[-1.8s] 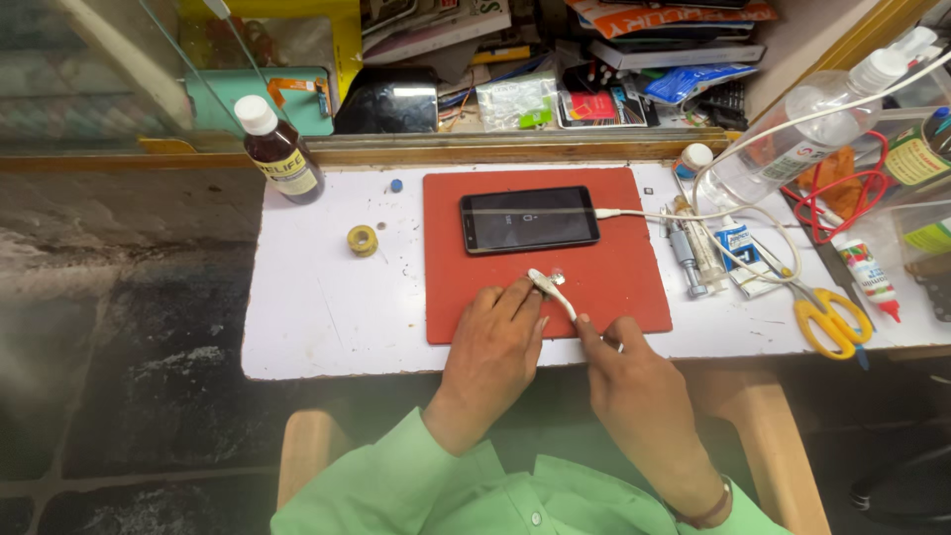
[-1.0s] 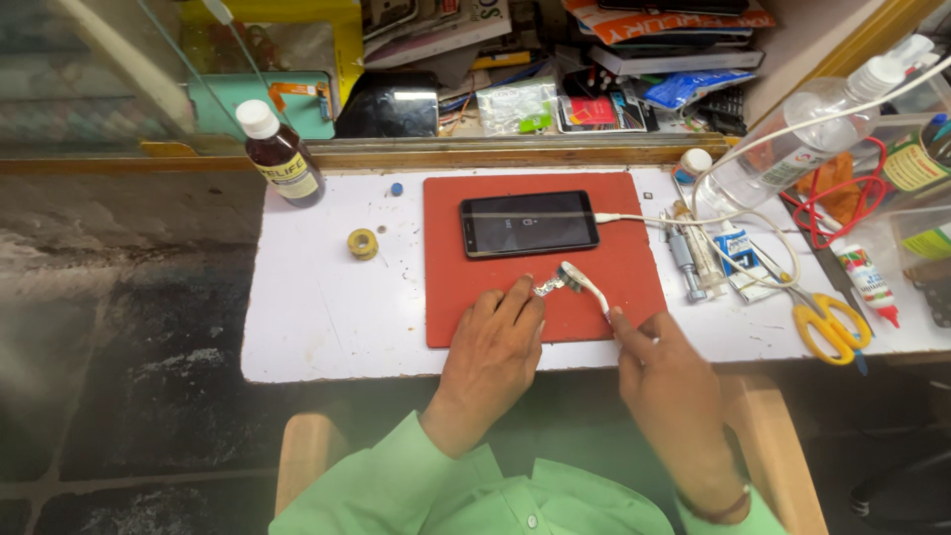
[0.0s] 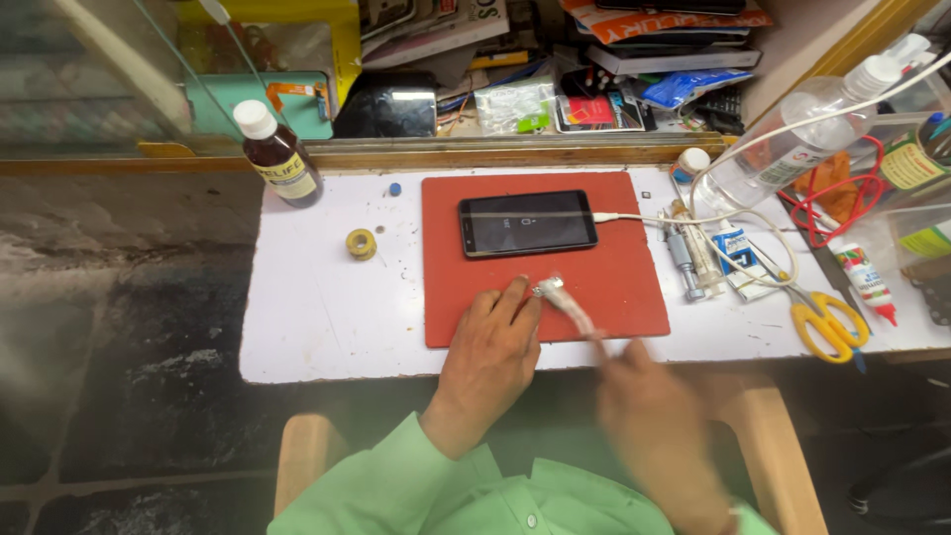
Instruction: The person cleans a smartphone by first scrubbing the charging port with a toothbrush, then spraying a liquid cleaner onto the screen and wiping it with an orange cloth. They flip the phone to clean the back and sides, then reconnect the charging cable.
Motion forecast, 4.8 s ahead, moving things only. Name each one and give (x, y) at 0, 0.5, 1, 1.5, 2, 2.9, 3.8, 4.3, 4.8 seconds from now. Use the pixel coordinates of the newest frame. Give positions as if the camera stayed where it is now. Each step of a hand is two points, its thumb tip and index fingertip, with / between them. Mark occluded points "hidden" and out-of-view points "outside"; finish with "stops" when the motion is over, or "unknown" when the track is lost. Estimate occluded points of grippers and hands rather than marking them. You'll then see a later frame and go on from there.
white and purple toothbrush: (593, 334) (574, 325) (583, 341) (600, 333) (626, 327) (579, 321) (585, 325) (585, 326) (574, 336)
small circuit board: (544, 287) (550, 286) (548, 285) (525, 274) (533, 281) (528, 282) (525, 290) stops
left hand: (532, 331)/(536, 293) (528, 332)/(535, 293) (528, 331)/(533, 296) (532, 310)/(525, 281) (528, 300)/(527, 291) (518, 297)/(519, 284) (513, 299)/(513, 296) (515, 302)/(517, 300) (513, 314)/(516, 302)
right hand: (601, 377)/(587, 333) (603, 375)/(590, 335) (597, 381)/(580, 338) (620, 377)/(612, 343) (641, 370)/(637, 329) (599, 360)/(587, 322) (594, 376)/(578, 336) (594, 380)/(579, 340) (587, 385)/(566, 336)

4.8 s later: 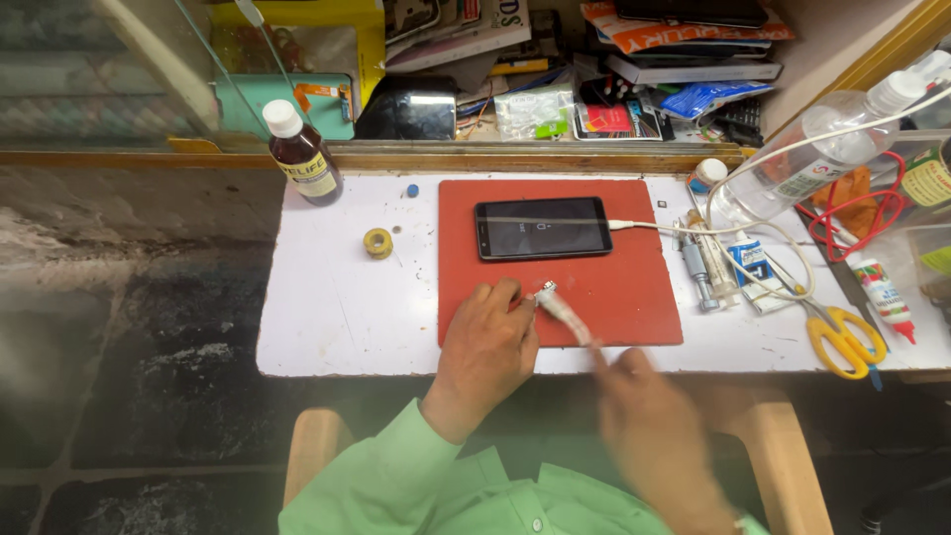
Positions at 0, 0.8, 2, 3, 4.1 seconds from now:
white and purple toothbrush: (588, 340) (569, 344) (645, 327) (570, 339) (589, 336)
left hand: (528, 316)/(531, 304) (526, 320)/(529, 305) (551, 303)/(531, 294) (531, 305)/(523, 304) (526, 315)/(524, 309)
right hand: (600, 390)/(580, 341) (596, 375)/(582, 332) (660, 364)/(655, 327) (602, 379)/(588, 336) (612, 392)/(597, 347)

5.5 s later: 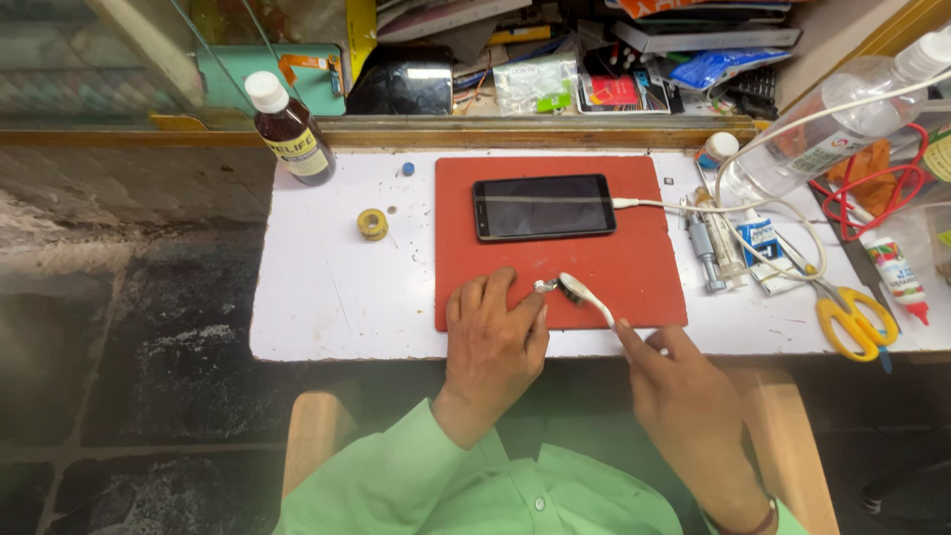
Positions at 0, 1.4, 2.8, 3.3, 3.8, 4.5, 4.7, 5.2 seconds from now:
white and purple toothbrush: (611, 321) (643, 313) (597, 309) (600, 308) (613, 317) (602, 310) stops
left hand: (542, 315)/(538, 289) (523, 284)/(559, 264) (538, 300)/(538, 295) (550, 298)/(538, 289) (543, 281)/(534, 277) stops
right hand: (621, 363)/(607, 327) (663, 349)/(655, 311) (608, 361)/(588, 318) (617, 346)/(607, 308) (627, 360)/(618, 323) (623, 359)/(609, 317) stops

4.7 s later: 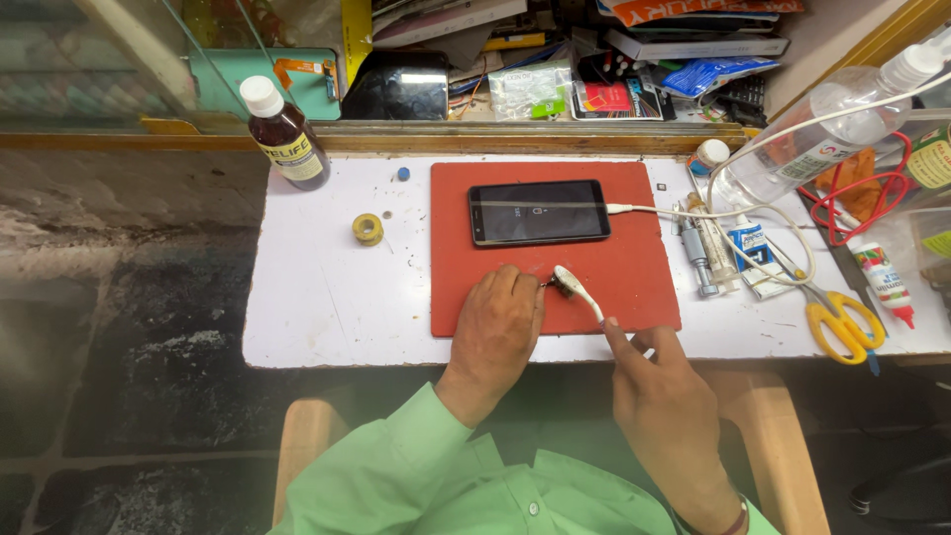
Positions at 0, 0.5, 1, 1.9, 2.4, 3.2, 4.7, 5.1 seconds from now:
white and purple toothbrush: (600, 318) (597, 320) (606, 318) (568, 323) (569, 318) (600, 326) (577, 337) (568, 336)
left hand: (541, 292)/(534, 292) (541, 292)/(535, 288) (532, 291)/(527, 287) (516, 306)/(520, 282) (514, 303)/(518, 275) (523, 310)/(532, 281) (515, 309)/(522, 282) (517, 310)/(523, 285)
right hand: (619, 367)/(606, 326) (617, 367)/(602, 327) (621, 365)/(609, 325) (594, 372)/(580, 326) (587, 362)/(572, 318) (620, 375)/(605, 330) (601, 390)/(583, 344) (584, 391)/(568, 341)

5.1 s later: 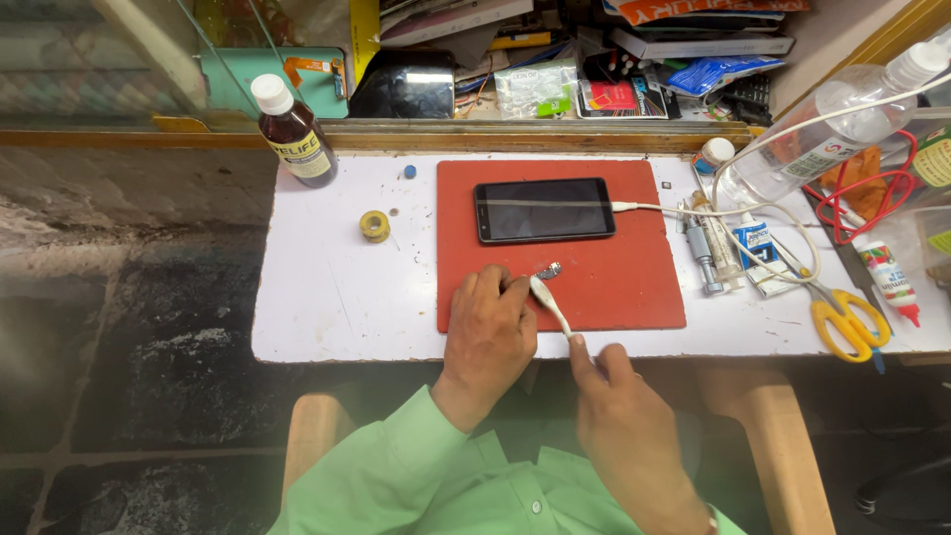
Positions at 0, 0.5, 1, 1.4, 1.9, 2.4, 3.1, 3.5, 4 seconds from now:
white and purple toothbrush: (569, 333) (598, 313) (605, 303) (581, 324) (631, 323) (594, 323) (589, 329) (665, 304) (942, 215)
left hand: (520, 307)/(526, 282) (538, 291)/(535, 281) (532, 292)/(535, 276) (536, 291)/(532, 286) (540, 290)/(542, 283) (543, 290)/(542, 287) (543, 292)/(544, 288) (540, 293)/(538, 282) (550, 292)/(539, 286)
right hand: (585, 387)/(570, 338) (618, 360)/(603, 316) (614, 350)/(596, 309) (611, 369)/(592, 327) (644, 366)/(641, 328) (618, 369)/(603, 324) (613, 373)/(598, 329) (681, 354)/(677, 325) (937, 249)/outside

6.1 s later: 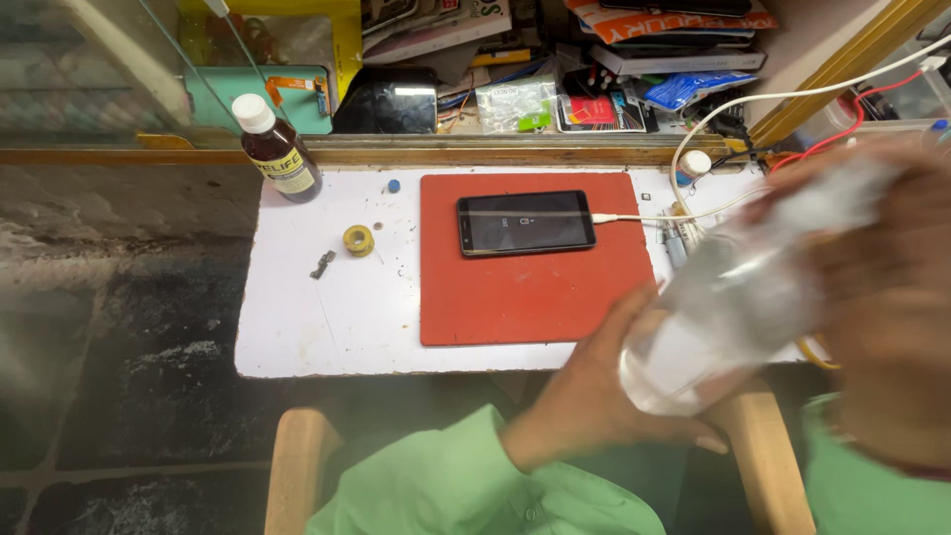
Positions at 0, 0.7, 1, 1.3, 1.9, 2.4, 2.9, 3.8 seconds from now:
clear spray bottle: (743, 297) (657, 332) (619, 337) (617, 344) (659, 321) (916, 174) (891, 120) (816, 151)
black smartphone: (526, 223) (526, 223) (527, 226) (537, 246) stops
left hand: (695, 434)/(641, 297) (547, 347)/(539, 303) (494, 274)/(467, 184) (496, 289)/(471, 204) stops

